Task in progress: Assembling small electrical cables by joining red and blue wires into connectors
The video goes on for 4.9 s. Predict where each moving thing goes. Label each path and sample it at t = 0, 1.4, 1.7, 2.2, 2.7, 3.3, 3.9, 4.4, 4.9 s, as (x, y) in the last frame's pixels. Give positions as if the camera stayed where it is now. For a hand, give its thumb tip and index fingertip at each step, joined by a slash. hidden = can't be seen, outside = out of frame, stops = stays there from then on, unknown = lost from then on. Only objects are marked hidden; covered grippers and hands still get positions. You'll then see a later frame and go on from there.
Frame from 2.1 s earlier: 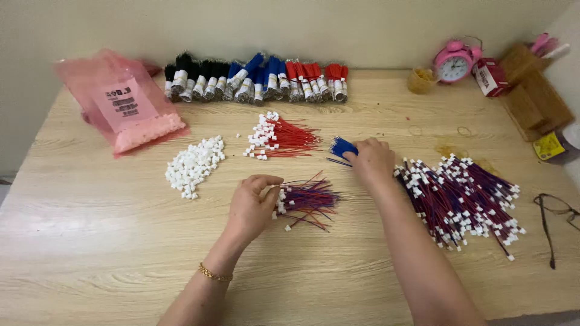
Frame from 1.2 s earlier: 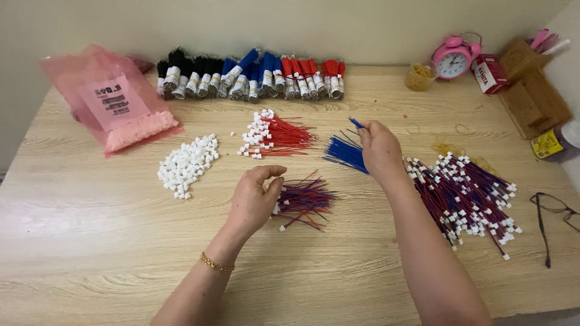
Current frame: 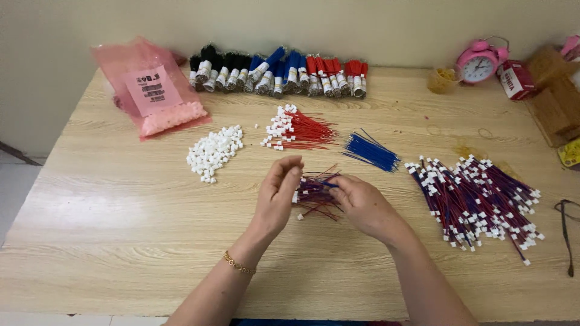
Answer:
small bunch of blue wires: (330, 186) (325, 183) (341, 179) (336, 180) (331, 177) (330, 179) (331, 179) (330, 179) (326, 182)
red wire with white connector: hidden hidden hidden hidden (305, 173) (310, 181) stops
left hand: (299, 168)/(301, 159) (294, 176)/(297, 166) (290, 176)/(289, 166) (294, 168)/(292, 165) (300, 175)/(301, 167) (301, 179)/(306, 172) stops
right hand: (330, 193)/(325, 189) (319, 185)/(315, 181) (332, 178)/(332, 178) (325, 182)/(325, 177) (319, 180)/(321, 178) (317, 182)/(323, 180) stops

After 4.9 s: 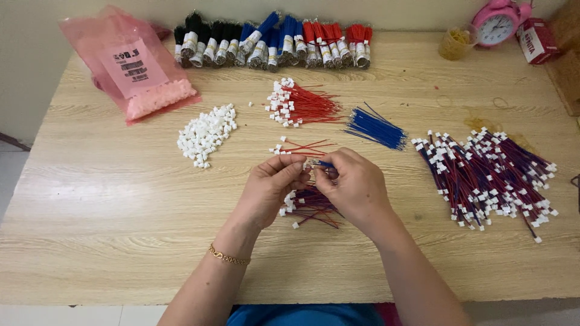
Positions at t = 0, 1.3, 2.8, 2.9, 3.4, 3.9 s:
small bunch of blue wires: (326, 166) (330, 147) (330, 159) (329, 159) (329, 159) (322, 164)
left hand: (301, 164)/(305, 159) (285, 137)/(283, 129) (300, 162)/(306, 155) (299, 161)/(305, 154) (300, 163)/(306, 156) (304, 165)/(310, 158)
right hand: (316, 170)/(321, 166) (326, 153)/(324, 155) (316, 159)/(319, 161) (315, 162)/(318, 162) (316, 163)/(321, 162) (312, 168)/(315, 167)

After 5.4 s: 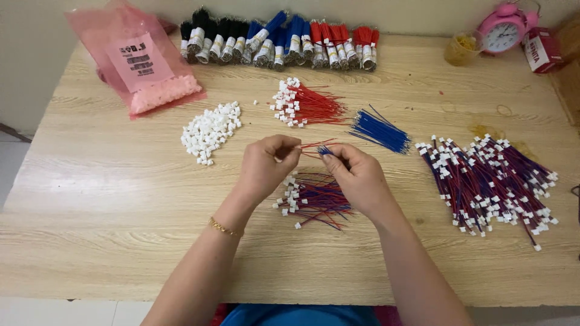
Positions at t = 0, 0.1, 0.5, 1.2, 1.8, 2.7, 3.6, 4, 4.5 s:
small bunch of blue wires: (325, 152) (321, 154) (320, 159) (336, 160) (331, 162) (329, 162) (322, 166) (349, 144) (332, 148)
red wire with white connector: (315, 145) (326, 146) (312, 160) (315, 162) (313, 162) (312, 163) (310, 165) hidden hidden
left hand: (303, 153)/(303, 146) (300, 157)/(303, 146) (311, 165)/(314, 160) (307, 164)/(313, 161) (302, 156)/(309, 158) (303, 156)/(310, 156) (305, 161)/(309, 163) (297, 172)/(299, 161) (291, 154)/(291, 148)
right hand: (327, 157)/(323, 161) (323, 157)/(319, 161) (323, 163)/(318, 166) (323, 165)/(325, 162) (321, 163)/(323, 163) (319, 165)/(326, 165) (312, 169)/(319, 170) (340, 144)/(334, 151) (330, 153)/(330, 156)

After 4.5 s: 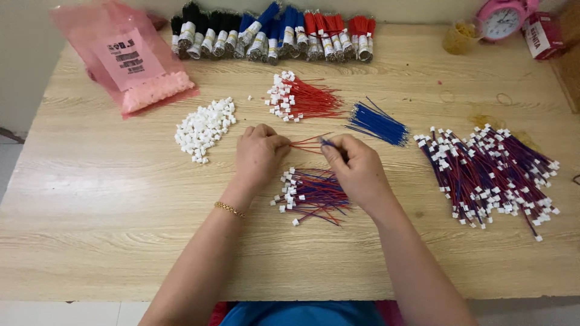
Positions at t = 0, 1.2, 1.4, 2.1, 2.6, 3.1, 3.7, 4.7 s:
small bunch of blue wires: (327, 143) (328, 153) (325, 154) (324, 155) (321, 156) (315, 159) (320, 143) (311, 154)
red wire with white connector: (304, 147) (309, 153) (308, 154) (304, 159) (303, 160) (303, 161) hidden hidden
red wire with white connector: hidden hidden hidden hidden hidden hidden (300, 147) (316, 148)
left hand: (287, 149)/(287, 144) (296, 153)/(304, 149) (296, 154)/(304, 148) (294, 154)/(301, 151) (294, 154)/(301, 152) (298, 159)/(301, 157) (284, 146)/(283, 144) (303, 156)/(304, 152)
right hand: (325, 148)/(325, 152) (315, 156)/(320, 155) (314, 158)/(319, 156) (313, 160)/(318, 159) (311, 164)/(315, 161) (306, 162)/(312, 160) (314, 145)/(315, 155) (312, 159)/(310, 160)

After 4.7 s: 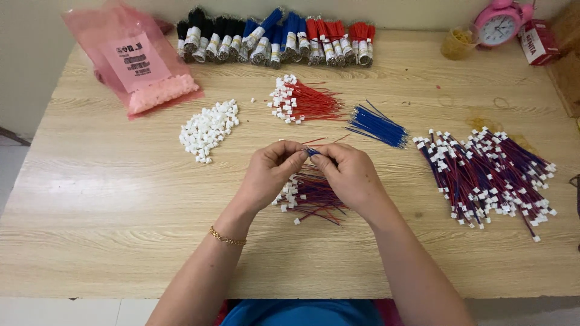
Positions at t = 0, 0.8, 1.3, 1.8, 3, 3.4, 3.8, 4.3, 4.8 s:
small bunch of blue wires: (313, 152) (327, 154) (327, 156) (323, 155) (320, 156) (320, 158) (324, 154) (331, 141) (316, 150)
red wire with white connector: (317, 148) (312, 153) (309, 157) (304, 159) (305, 161) (306, 159) (308, 166) hidden hidden
left hand: (304, 154)/(306, 151) (303, 153)/(306, 152) (302, 158)/(306, 159) (296, 153)/(300, 158) (298, 150)/(303, 155) (304, 153)/(306, 157) (298, 167)/(299, 168) (284, 140)/(280, 135) (306, 154)/(308, 148)
right hand: (314, 157)/(311, 158) (312, 160)/(315, 155) (316, 160)/(314, 159) (313, 161)/(315, 156) (315, 162)/(319, 158) (313, 161)/(318, 160) (323, 160)/(320, 166) (332, 147)/(332, 152) (321, 153)/(318, 153)

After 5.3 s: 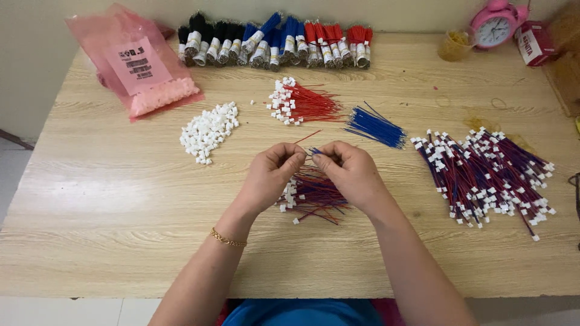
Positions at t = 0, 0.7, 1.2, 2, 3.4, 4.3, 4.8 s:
small bunch of blue wires: (317, 152) (324, 157) (323, 158) (320, 154) (327, 153) (318, 158) (339, 135)
red wire with white connector: (303, 139) (303, 139) (303, 139) (303, 139) (308, 156) (305, 160) hidden
left hand: (301, 155)/(305, 155) (296, 156)/(304, 151) (299, 157)/(305, 151) (274, 153)/(272, 139) (296, 152)/(304, 152) (302, 156)/(309, 159) (293, 131)/(288, 123)
right hand: (317, 158)/(315, 158) (312, 158)/(317, 157) (313, 161)/(319, 163) (319, 160)/(318, 163) (314, 155)/(315, 155) (311, 162)/(314, 164) (333, 138)/(331, 140)

